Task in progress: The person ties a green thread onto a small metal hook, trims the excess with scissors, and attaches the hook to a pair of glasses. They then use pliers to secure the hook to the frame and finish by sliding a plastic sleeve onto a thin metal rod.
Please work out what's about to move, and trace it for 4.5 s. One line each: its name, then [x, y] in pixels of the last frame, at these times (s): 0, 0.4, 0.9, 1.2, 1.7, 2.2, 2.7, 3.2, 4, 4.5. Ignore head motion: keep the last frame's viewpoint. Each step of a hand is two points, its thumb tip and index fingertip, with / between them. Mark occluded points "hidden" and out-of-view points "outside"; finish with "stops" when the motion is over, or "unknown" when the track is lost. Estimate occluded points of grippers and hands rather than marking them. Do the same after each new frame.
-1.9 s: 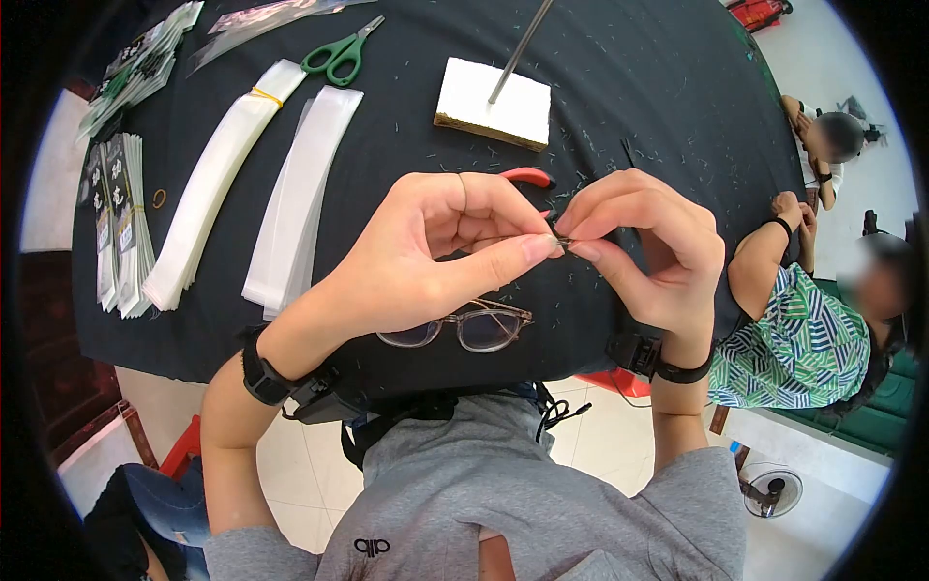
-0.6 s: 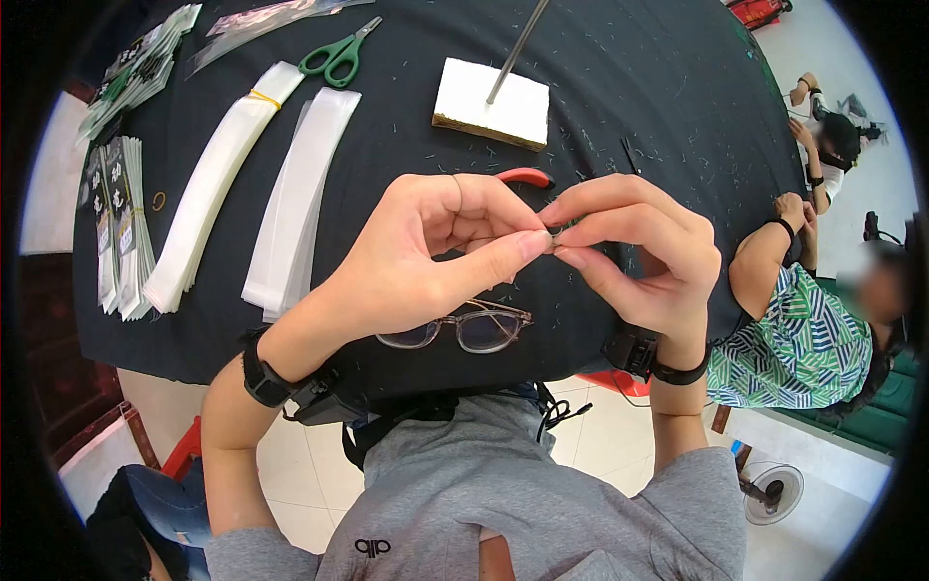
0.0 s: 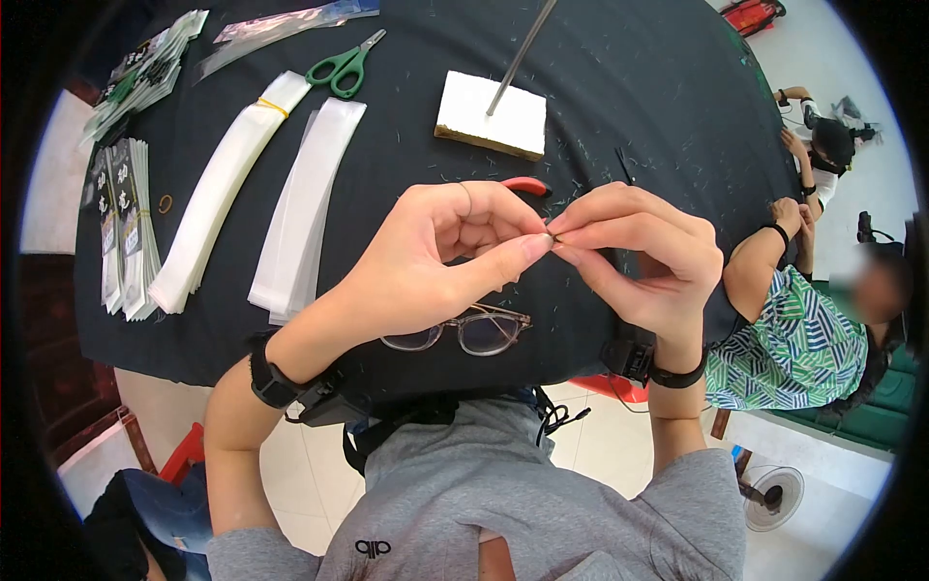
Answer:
small metal hooks with green thread: [553, 238] [553, 249] [662, 288] [835, 178] outside outside hidden hidden hidden hidden
clear plastic sleeve: [306, 208] [306, 208] [306, 208] [306, 208] [306, 208] [306, 208] [306, 208] [335, 197] [391, 201] [756, 43]
left hand: [535, 250]/[543, 239] [533, 266]/[541, 249] [501, 235]/[580, 236] [291, 302]/[343, 291] outside [461, 1]/[470, 20] outside/[482, 25] [489, 10]/[481, 33] [486, 7]/[481, 31] [494, 5]/[488, 31]
right hand: [565, 251]/[570, 239] [559, 262]/[567, 237] [692, 285]/[701, 286] [848, 161]/[829, 157] unknown

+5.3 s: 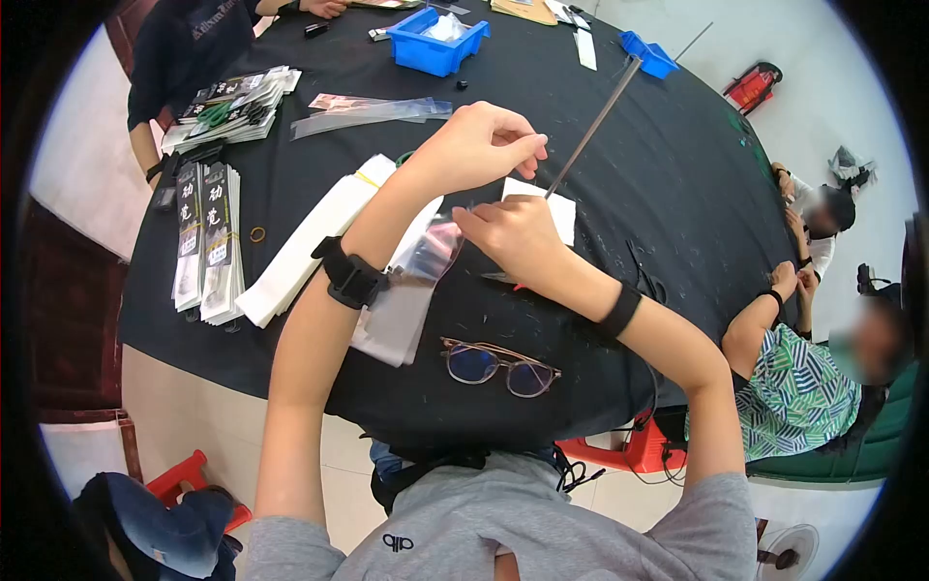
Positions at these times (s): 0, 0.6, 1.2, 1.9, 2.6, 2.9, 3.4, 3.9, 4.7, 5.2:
clear plastic sleeve: [418, 276] [425, 234] [590, 318] [627, 264] [682, 164] [696, 49] [693, 6] [653, 45] [617, 113] [644, 72]
left hand: [542, 143]/[536, 156] [534, 145]/[527, 154] [527, 158]/[532, 160] [529, 162]/[540, 168] [536, 165]/[544, 170] [538, 166]/[546, 171] [535, 164]/[546, 170] [533, 123]/[543, 152] [632, 69]/[628, 54] outside
right hand: [470, 234]/[477, 227] [466, 187]/[455, 176] [604, 243]/[585, 227] [640, 235]/[624, 215] [684, 164]/[661, 152] [702, 41]/[676, 30] [670, 16]/[656, 8] [629, 83]/[620, 71] [565, 174]/[564, 167] [586, 194]/[580, 155]

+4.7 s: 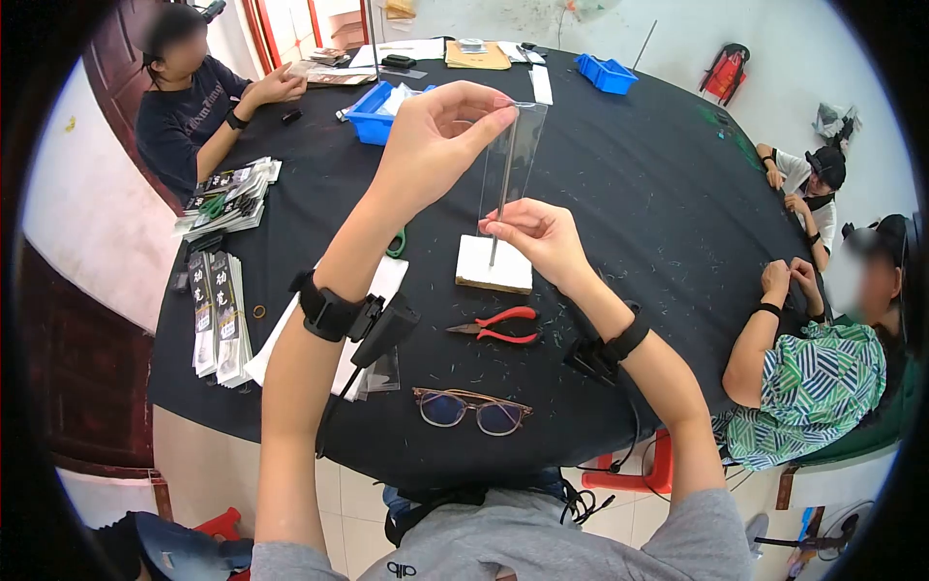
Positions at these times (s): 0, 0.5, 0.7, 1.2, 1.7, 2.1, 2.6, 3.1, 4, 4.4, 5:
clear plastic sleeve: [511, 163] [505, 120] [454, 127] [375, 143] [334, 155] [387, 192] [377, 188] [347, 191] stops
small metal hooks with green thread: hidden hidden hidden hidden hidden hidden hidden hidden [617, 246] [559, 260] [529, 232]
left hand: [506, 117]/[507, 101] [448, 1]/outside [275, 0]/outside [313, 73]/[303, 61] [396, 194]/[385, 187] [382, 198]/[378, 186] [365, 202]/[361, 184] [375, 168]/[386, 142] [551, 250]/[579, 221] [546, 278]/[546, 285] [396, 163]/[424, 179]
right hand: [494, 228]/[493, 221] [510, 244]/[505, 207] [567, 243]/[556, 217] [603, 312]/[596, 302] [620, 304]/[613, 295] [640, 257]/[634, 258] [649, 210]/[657, 215] [644, 203]/[651, 201] [629, 240]/[624, 240] [569, 260]/[567, 263] [589, 300]/[582, 297]

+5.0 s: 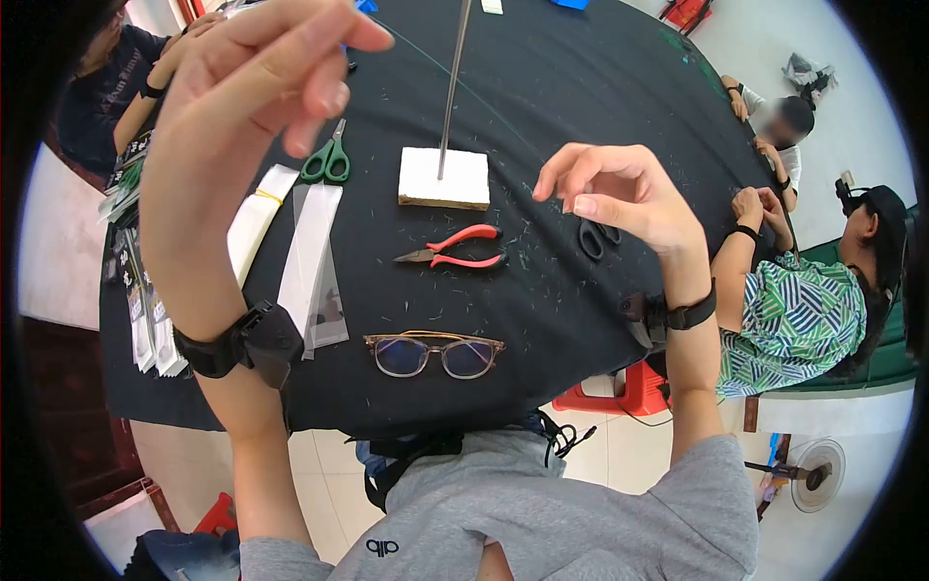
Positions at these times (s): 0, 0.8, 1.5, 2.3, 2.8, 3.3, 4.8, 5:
small metal hooks with green thread: [501, 119] [478, 141] [525, 250] [434, 347] [425, 348] [431, 349] [472, 345] [470, 343]
left hand: [303, 35]/[347, 57] [170, 53]/[225, 22] [326, 93]/[367, 100] [357, 288]/[379, 288] [345, 294]/[369, 292] [348, 297]/[370, 298] [450, 360]/[450, 347] [452, 349]/[453, 337]
right hand: [577, 212]/[568, 208] [563, 227]/[560, 230] [552, 258]/[553, 251] [446, 355]/[447, 344] [440, 365]/[432, 354] [453, 353]/[449, 339] [496, 382]/[486, 359] [484, 350]/[490, 331]

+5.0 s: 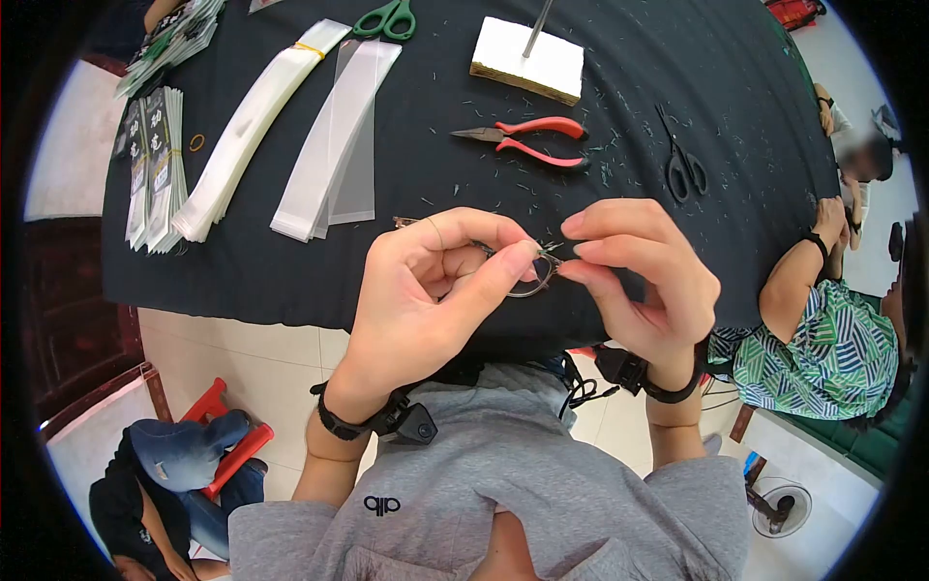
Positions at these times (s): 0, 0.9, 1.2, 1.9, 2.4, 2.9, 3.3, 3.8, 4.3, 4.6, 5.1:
small metal hooks with green thread: [549, 254] [543, 248] [545, 247] [565, 202] [570, 191] [567, 231] [565, 236] [557, 227] [545, 224] [536, 238] [406, 281]
left hand: [522, 256]/[525, 240] [526, 254]/[531, 237] [518, 256]/[521, 240] [527, 203]/[527, 198] [533, 177]/[530, 172] [538, 234]/[547, 230] [543, 252]/[546, 234] [525, 245]/[529, 222] [521, 238]/[521, 211] [510, 253]/[516, 225] [383, 299]/[399, 272]
right hand: [564, 269]/[586, 243] [552, 251]/[570, 239] [569, 253]/[574, 247] [595, 211]/[593, 192] unknown

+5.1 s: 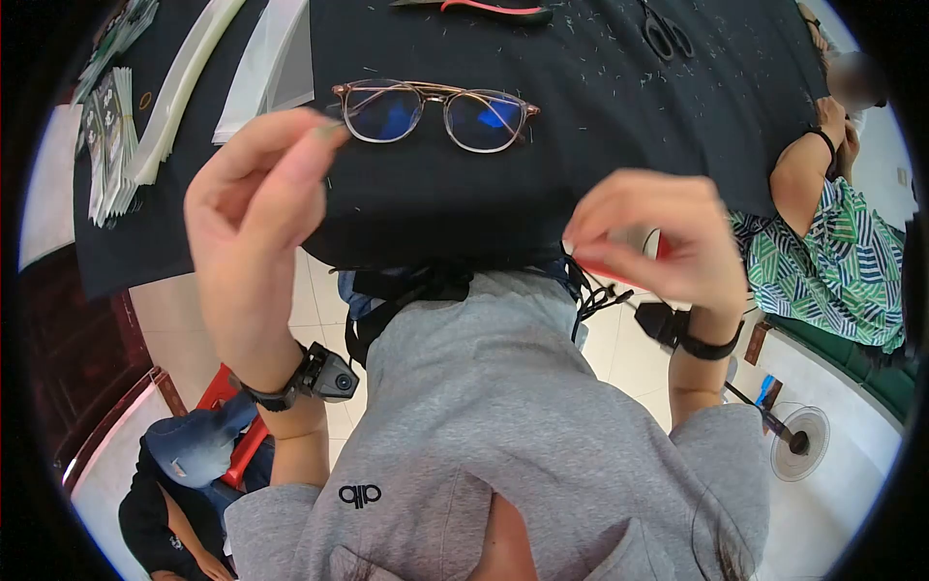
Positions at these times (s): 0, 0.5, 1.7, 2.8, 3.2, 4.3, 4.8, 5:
small metal hooks with green thread: [331, 122] [249, 230] [343, 177] [402, 43] [448, 40] [451, 40] stops
left hand: [303, 145]/[324, 117] [237, 253]/[242, 207] [321, 213]/[328, 188] [376, 70]/[381, 47] [425, 63]/[429, 42] [435, 75]/[430, 49] [438, 72]/[434, 40] [442, 75]/[437, 44]
right hand: [588, 252]/[586, 239] [517, 271]/[514, 253] outside [679, 27]/[676, 4] [677, 38]/[679, 25] [475, 57]/[468, 14] [471, 60]/[469, 29] [471, 59]/[465, 22]

